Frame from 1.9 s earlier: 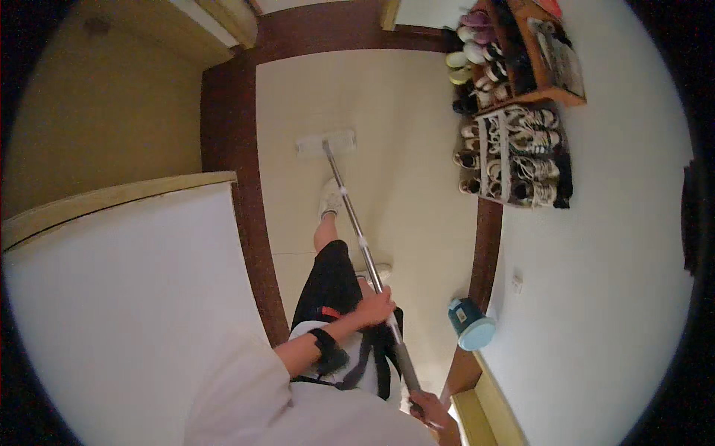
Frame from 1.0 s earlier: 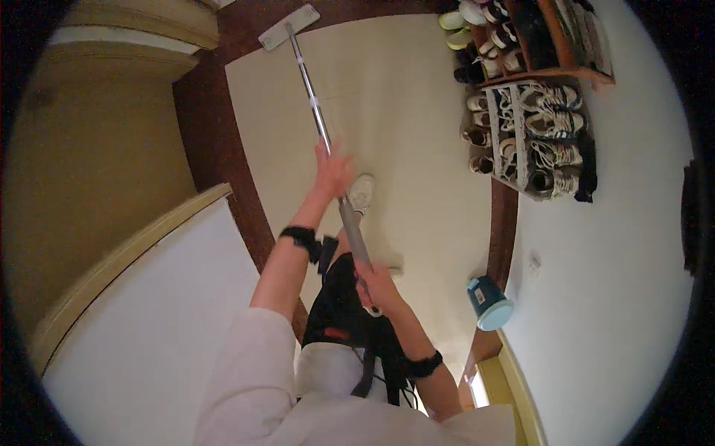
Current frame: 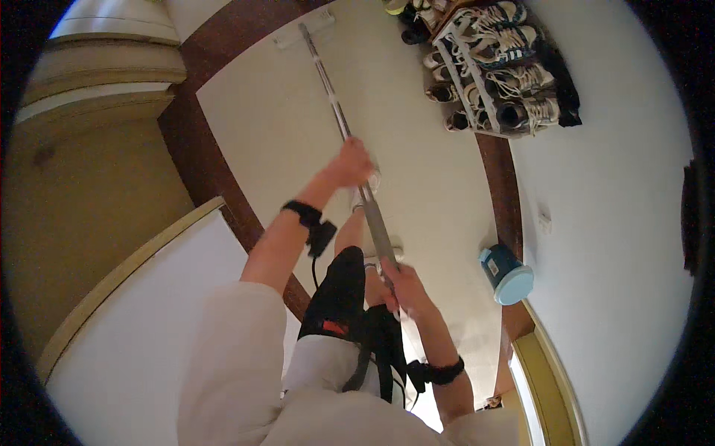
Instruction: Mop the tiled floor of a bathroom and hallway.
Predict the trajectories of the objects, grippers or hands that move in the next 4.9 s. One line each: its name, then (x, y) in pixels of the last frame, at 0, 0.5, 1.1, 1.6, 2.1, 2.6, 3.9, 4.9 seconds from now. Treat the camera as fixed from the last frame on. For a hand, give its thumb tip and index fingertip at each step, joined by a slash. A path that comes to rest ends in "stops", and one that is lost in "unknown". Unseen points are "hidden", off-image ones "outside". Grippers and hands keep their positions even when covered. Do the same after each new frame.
flat mop with long metal handle: (342, 125) (381, 175) (422, 213) (409, 120) (449, 274) (400, 259) (396, 310) (440, 353)
left hand: (364, 172)/(356, 171) (400, 230)/(392, 230) (442, 312)/(434, 313) (421, 153)/(416, 151) (467, 349)/(464, 345) (427, 315)/(422, 314) (423, 324)/(415, 322) (475, 381)/(471, 381)
right hand: (385, 258)/(384, 276) (413, 317)/(413, 322) (441, 384)/(440, 391) (439, 247)/(438, 263) (473, 400)/(470, 408) (441, 383)/(439, 392) (436, 393)/(437, 395) (490, 419)/(490, 424)

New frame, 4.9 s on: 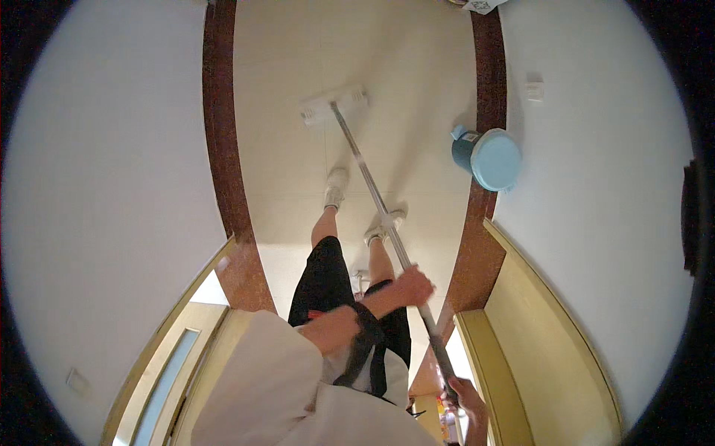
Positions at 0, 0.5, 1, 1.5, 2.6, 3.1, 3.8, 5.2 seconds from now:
flat mop with long metal handle: (379, 203) (315, 137) (404, 276) (417, 172) (476, 168) (490, 147) (480, 210) (409, 259)
left hand: (426, 290)/(418, 291) (341, 166)/(334, 168) (430, 349)/(414, 348) (430, 208)/(416, 208) (482, 225)/(471, 223) (496, 188)/(480, 188) (490, 242)/(477, 243) (430, 280)/(424, 281)
right hand: (451, 375)/(446, 389) (370, 269)/(365, 283) (422, 416)/(418, 425) (426, 316)/(419, 324) (464, 333)/(453, 344) (488, 293)/(473, 308) (475, 346)/(464, 357) (452, 354)/(449, 364)

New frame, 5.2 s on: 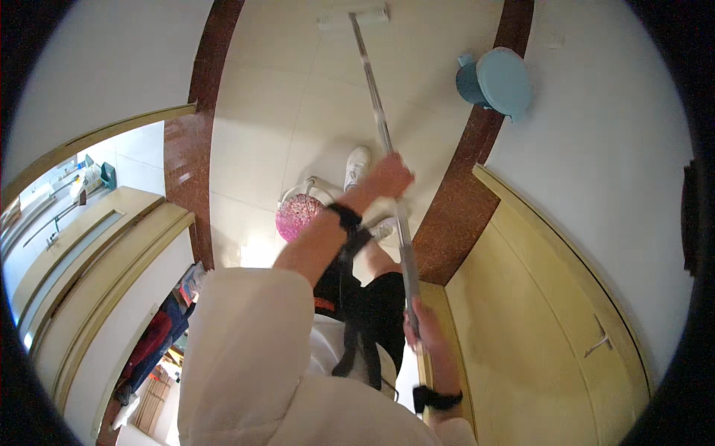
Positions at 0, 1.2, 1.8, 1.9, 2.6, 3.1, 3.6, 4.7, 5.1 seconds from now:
flat mop with long metal handle: (383, 132) (391, 206) (366, 306) (359, 302) (428, 229) (452, 199) (411, 212) (338, 263) (317, 226)
left hand: (404, 183)/(396, 183) (396, 247)/(387, 241) (350, 369)/(341, 365) (347, 366)/(338, 362) (414, 282)/(405, 273) (437, 239)/(436, 230) (392, 266)/(389, 259) (348, 292)/(341, 283) (322, 258)/(323, 247)
right hand: (416, 301)/(407, 320) (371, 349)/(359, 357) (325, 422)/(319, 427) (325, 420)/(317, 426) (367, 358)/(354, 363) (404, 310)/(385, 318) (368, 329)/(352, 339) (324, 357)/(315, 362) (292, 324)/(285, 331)

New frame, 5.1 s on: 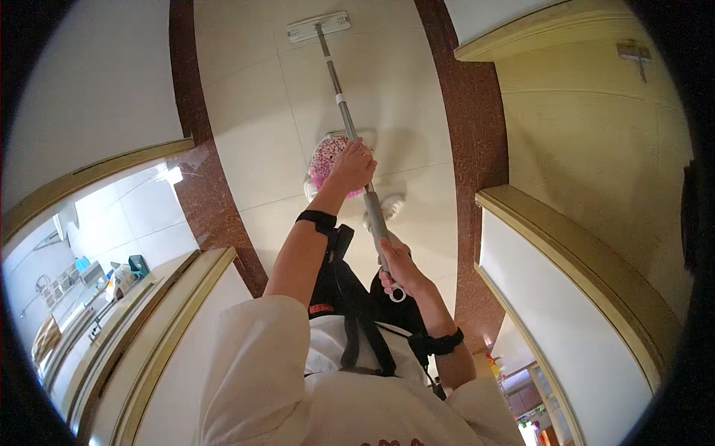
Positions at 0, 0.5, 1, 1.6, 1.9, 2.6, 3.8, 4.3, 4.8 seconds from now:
flat mop with long metal handle: (347, 120) (354, 121) (343, 117) (366, 179) (361, 227) (321, 224) (340, 270) (387, 336) (365, 270)
left hand: (374, 166)/(368, 159) (363, 167)/(362, 163) (351, 164)/(348, 158) (403, 249)/(398, 248) (424, 319)/(419, 319) (355, 258)/(349, 258) (366, 283)/(356, 279) (412, 367)/(404, 366) (377, 259)/(371, 251)
right hand: (384, 239)/(381, 262) (383, 231)/(386, 246) (377, 229)/(378, 246) (439, 313)/(439, 335) (457, 388)/(454, 411) (387, 358)/(378, 370) (390, 368)/(385, 379) (429, 426)/(425, 435) (392, 349)/(387, 359)

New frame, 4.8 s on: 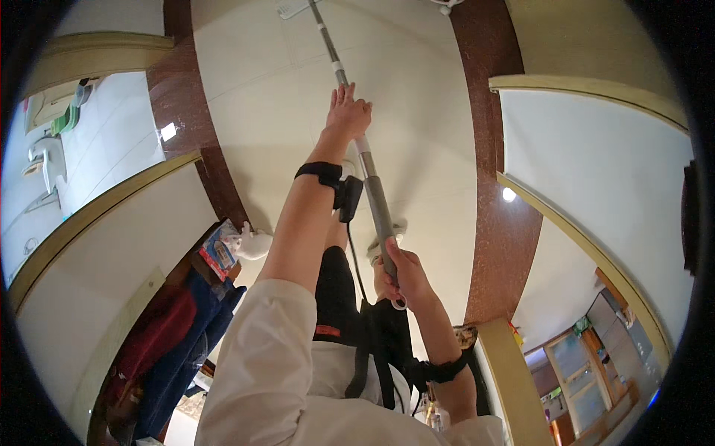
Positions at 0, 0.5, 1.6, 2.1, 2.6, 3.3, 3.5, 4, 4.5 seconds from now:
flat mop with long metal handle: (352, 109) (430, 249) (476, 243) (482, 291) (501, 230) (497, 297) (489, 243) (458, 276) (428, 285)
left hand: (372, 115)/(366, 111) (447, 326)/(442, 317) (476, 281)/(471, 264) (482, 327)/(480, 317) (501, 238)/(495, 225) (489, 333)/(486, 330) (490, 260)/(482, 256) (486, 324)/(479, 318) (450, 315)/(446, 312)
right hand: (397, 247)/(387, 270) (454, 402)/(446, 415) (482, 365)/(473, 379) (482, 405)/(474, 416) (506, 333)/(497, 347) (497, 396)/(490, 407) (495, 346)/(486, 358) (498, 389)/(491, 401) (473, 384)/(468, 395)

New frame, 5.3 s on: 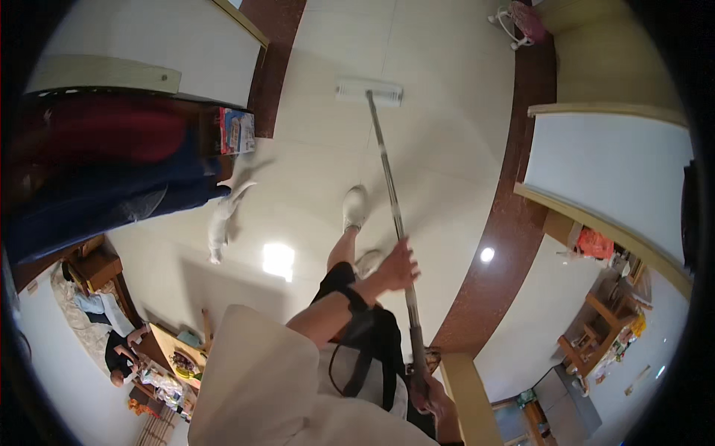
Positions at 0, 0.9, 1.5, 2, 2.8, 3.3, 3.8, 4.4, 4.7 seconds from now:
flat mop with long metal handle: (393, 201) (299, 126) (303, 274) (286, 232) (343, 320) (370, 271) (381, 277) (397, 320) (435, 286)
left hand: (415, 269)/(406, 264) (316, 169)/(313, 164) (320, 335)/(317, 331) (302, 283)/(301, 281) (350, 370)/(350, 365) (373, 293)/(373, 276) (387, 319)/(387, 305) (403, 373)/(401, 372) (439, 286)/(432, 282)
right hand: (428, 365)/(414, 382) (311, 268)/(298, 287) (323, 424)/(312, 439) (291, 384)/(284, 396) (347, 444)/outside (360, 389)/(350, 399) (376, 395)/(370, 405) (374, 442)/(379, 443) (404, 379)/(405, 385)

